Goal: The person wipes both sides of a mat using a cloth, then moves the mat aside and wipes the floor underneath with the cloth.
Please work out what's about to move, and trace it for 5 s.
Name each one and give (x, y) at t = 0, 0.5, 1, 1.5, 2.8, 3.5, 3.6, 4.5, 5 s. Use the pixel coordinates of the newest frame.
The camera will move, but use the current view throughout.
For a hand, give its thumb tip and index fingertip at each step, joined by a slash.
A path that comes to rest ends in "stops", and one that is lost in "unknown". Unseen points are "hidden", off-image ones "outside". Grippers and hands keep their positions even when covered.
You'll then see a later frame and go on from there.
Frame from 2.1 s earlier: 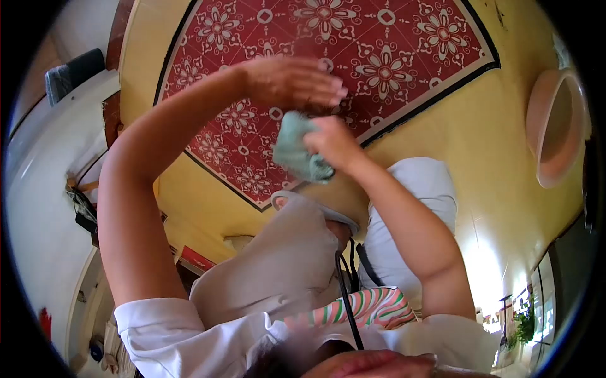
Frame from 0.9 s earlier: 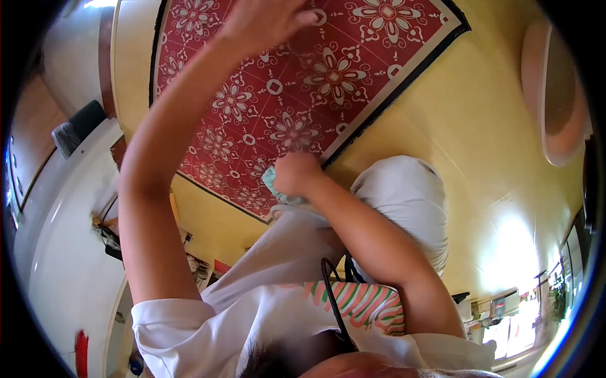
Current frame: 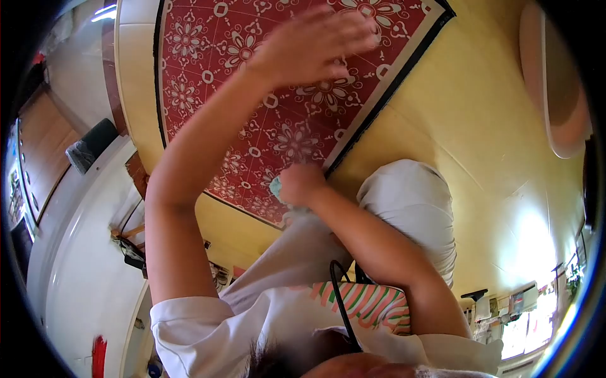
left hand: (347, 70)/(371, 39) (378, 85)/(411, 65) (361, 93)/(399, 80) outside (401, 24)/outside outside (393, 30)/(420, 17) (299, 97)/(310, 60) outside

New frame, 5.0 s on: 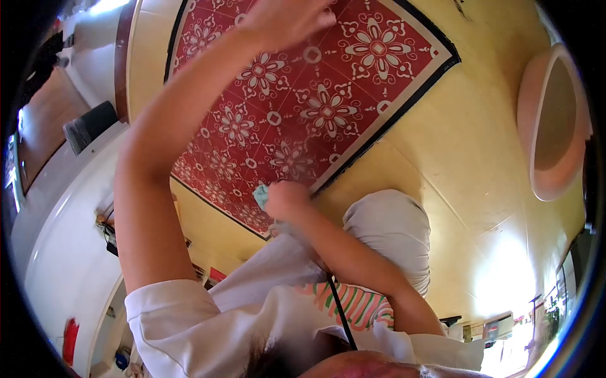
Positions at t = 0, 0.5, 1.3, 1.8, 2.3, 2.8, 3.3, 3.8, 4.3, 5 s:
green cloth: (261, 197) (261, 196) (264, 194) (267, 197) (284, 196) (288, 193) (288, 193) (285, 203) (283, 239) (259, 191)
left hand: (337, 23)/outside outside (359, 34)/outside (312, 37)/outside (169, 122)/(229, 95) (172, 157)/(193, 130) (180, 159)/(187, 152) (259, 214)/(259, 198) (254, 231)/(254, 219) (259, 233)/(261, 236)
right hand: (275, 203)/(277, 202) (274, 204)/(277, 202) (274, 198)/(276, 195) (277, 199)/(281, 193) (287, 193)/(285, 184) (266, 172)/(262, 142) (273, 176)/(280, 157) (274, 206)/(280, 192) (266, 249)/(263, 232) (266, 187)/(248, 199)

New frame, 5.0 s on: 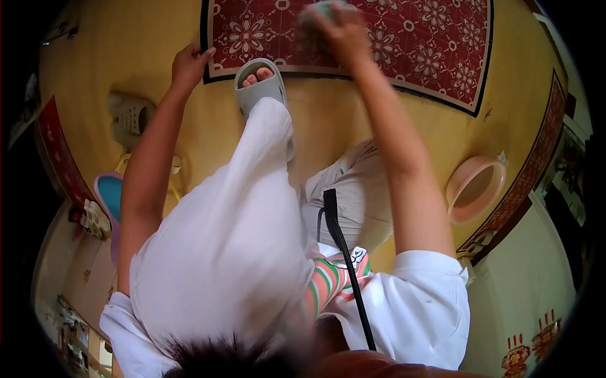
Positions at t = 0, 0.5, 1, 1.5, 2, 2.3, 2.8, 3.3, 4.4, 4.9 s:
green cloth: (320, 19) (366, 7) (408, 8) (257, 12) outside (278, 31) outside outside outside outside
left hand: (214, 50)/(203, 58) (218, 62)/(205, 70) (215, 68)/(202, 76) (218, 74)/(205, 82) (214, 68)/(202, 75) (200, 36)/(190, 23) (216, 41)/(204, 2) (209, 47)/(198, 11) unknown
right hand: (334, 26)/(316, 11) (363, 19)/(366, 6) (404, 18)/(402, 2) (278, 16)/(257, 10) (408, 7)/outside (287, 40)/(264, 29) outside outside (320, 3)/outside outside

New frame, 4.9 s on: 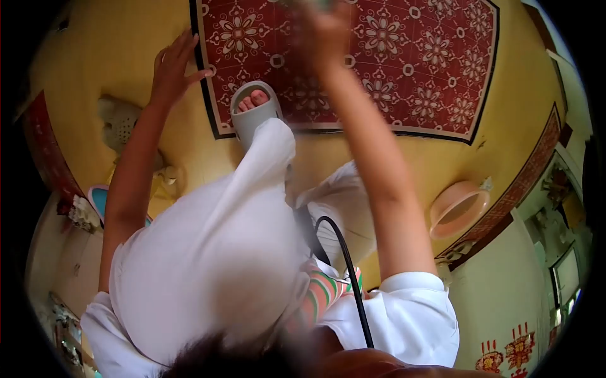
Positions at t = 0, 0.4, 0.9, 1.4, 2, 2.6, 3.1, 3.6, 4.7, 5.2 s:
green cloth: (319, 5) outside (240, 10) (440, 11) outside (210, 24) outside outside outside outside
left hand: (206, 74)/(194, 33) (205, 72)/(200, 20) (202, 33)/outside (206, 40)/outside (206, 43)/outside (198, 26)/outside outside outside outside outside
right hand: (304, 18)/outside outside (253, 20)/(243, 2) (435, 10)/(448, 4) outside (220, 34)/(201, 29) outside outside outside outside

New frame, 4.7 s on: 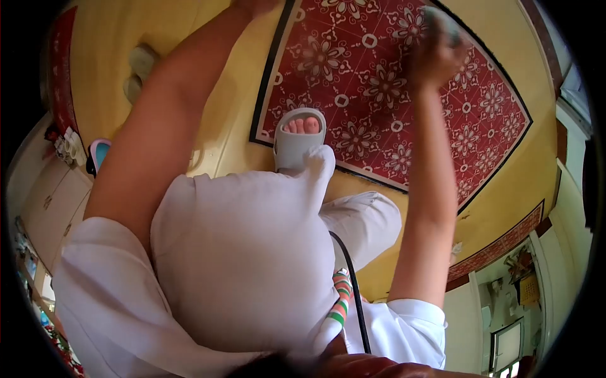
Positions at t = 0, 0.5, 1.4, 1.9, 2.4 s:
green cloth: (440, 26) (384, 30) (278, 61) hidden hidden
right hand: (424, 32)/(424, 18) outside (292, 67)/(269, 62) outside outside

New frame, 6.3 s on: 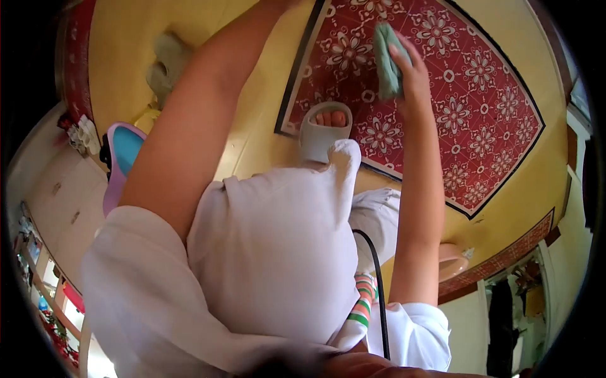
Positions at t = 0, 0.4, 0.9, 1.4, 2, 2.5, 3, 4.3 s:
green cloth: hidden (412, 112) (403, 116) (403, 115) (402, 114) (402, 112) (399, 121) (511, 117)

